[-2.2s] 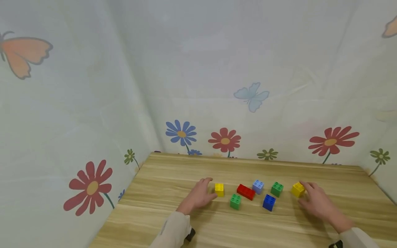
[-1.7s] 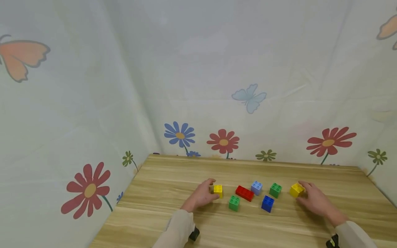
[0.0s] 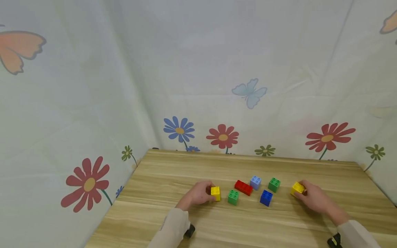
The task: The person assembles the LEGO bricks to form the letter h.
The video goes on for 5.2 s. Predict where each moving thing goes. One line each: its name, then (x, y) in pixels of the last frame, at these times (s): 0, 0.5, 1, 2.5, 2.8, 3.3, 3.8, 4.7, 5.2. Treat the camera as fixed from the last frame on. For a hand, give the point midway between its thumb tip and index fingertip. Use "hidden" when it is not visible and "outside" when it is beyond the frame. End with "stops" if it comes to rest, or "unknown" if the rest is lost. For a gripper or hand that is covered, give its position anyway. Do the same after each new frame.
yellow square brick: (215, 194) (217, 201) (221, 207) (229, 212) (230, 212) (229, 213) stops
yellow square brick: (298, 189) (294, 195) (282, 199) (247, 206) (242, 207) (235, 206) (233, 205) (230, 205) (230, 205)
left hand: (212, 193) (213, 200) (217, 205) (225, 211) stops
right hand: (290, 187) (284, 193) (272, 199) (240, 207) (234, 206) (228, 205) (225, 204) stops

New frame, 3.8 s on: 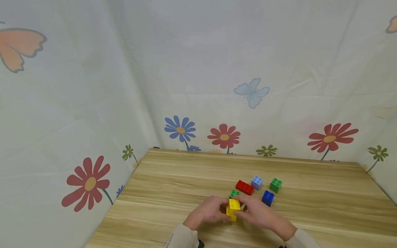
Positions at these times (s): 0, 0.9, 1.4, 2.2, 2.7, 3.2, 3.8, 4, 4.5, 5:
yellow square brick: (231, 215) (231, 216) (231, 216) (231, 216) (232, 217) (231, 216) (231, 217) (232, 217) (224, 209) (218, 199)
yellow square brick: (234, 206) (232, 206) (231, 205) (231, 206) (231, 206) (231, 207) (231, 207) (232, 206) (224, 200) (217, 190)
left hand: (228, 212) (228, 212) (227, 212) (227, 212) (227, 212) (226, 212) (226, 212) (226, 212) (218, 206) (213, 196)
right hand: (226, 204) (224, 203) (224, 204) (224, 205) (225, 205) (225, 205) (225, 206) (224, 205) (232, 200) (239, 199)

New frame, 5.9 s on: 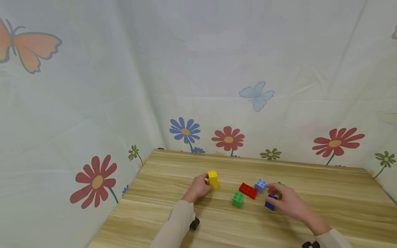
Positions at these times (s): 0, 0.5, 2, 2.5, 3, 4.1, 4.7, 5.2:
dark blue square brick: (270, 203) (270, 203) (270, 203) (271, 201) (272, 200) (267, 199) (257, 197) (248, 194)
left hand: (208, 182) (208, 179) (231, 195) (233, 196) (234, 197) (233, 199) stops
right hand: (259, 190) (263, 189) (270, 194) (265, 197) (262, 199) (257, 196) (248, 194) (240, 192)

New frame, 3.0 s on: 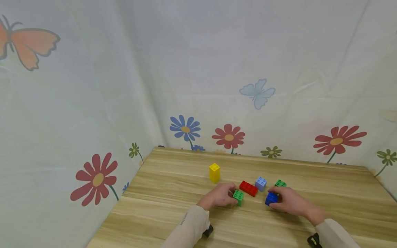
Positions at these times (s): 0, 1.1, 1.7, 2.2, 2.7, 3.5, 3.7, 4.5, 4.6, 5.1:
green square brick: (238, 197) (237, 198) (238, 199) (238, 200) (238, 203) stops
dark blue square brick: (272, 198) (267, 198) (257, 196) (247, 193) (242, 193) stops
right hand: (262, 197) (257, 194) (248, 192) (240, 190) (235, 190) stops

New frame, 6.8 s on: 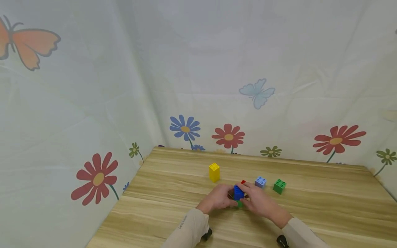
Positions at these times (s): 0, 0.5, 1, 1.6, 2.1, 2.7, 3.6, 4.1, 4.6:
green square brick: (239, 204) (240, 204) (239, 203) (240, 203) (238, 201) (233, 195) (233, 194) (233, 192) (232, 191)
dark blue square brick: (239, 192) (238, 192) (239, 192) (239, 192) (236, 189) (232, 185) (231, 183) stops
left hand: (233, 197) (234, 196) (234, 196) (234, 196) (231, 194) (227, 189) (226, 188) stops
right hand: (233, 190) (233, 190) (233, 189) (233, 191) (230, 188) (227, 182) (226, 181) stops

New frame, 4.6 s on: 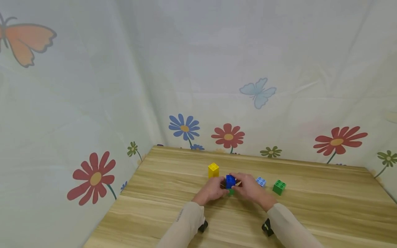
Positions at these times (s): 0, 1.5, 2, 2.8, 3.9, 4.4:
yellow square brick: (214, 175) (214, 175) (214, 177) (214, 179) (211, 187) (212, 192)
yellow square brick: (213, 168) (213, 168) (213, 169) (213, 170) (210, 179) (211, 184)
long red brick: (244, 185) (244, 185) (248, 189) (247, 189) (251, 188) (252, 192)
left hand: (224, 186) (207, 175) (210, 171) (209, 172) (207, 181) (208, 185)
right hand: (226, 179) (244, 185) (242, 186) (241, 187) (243, 186) (243, 189)

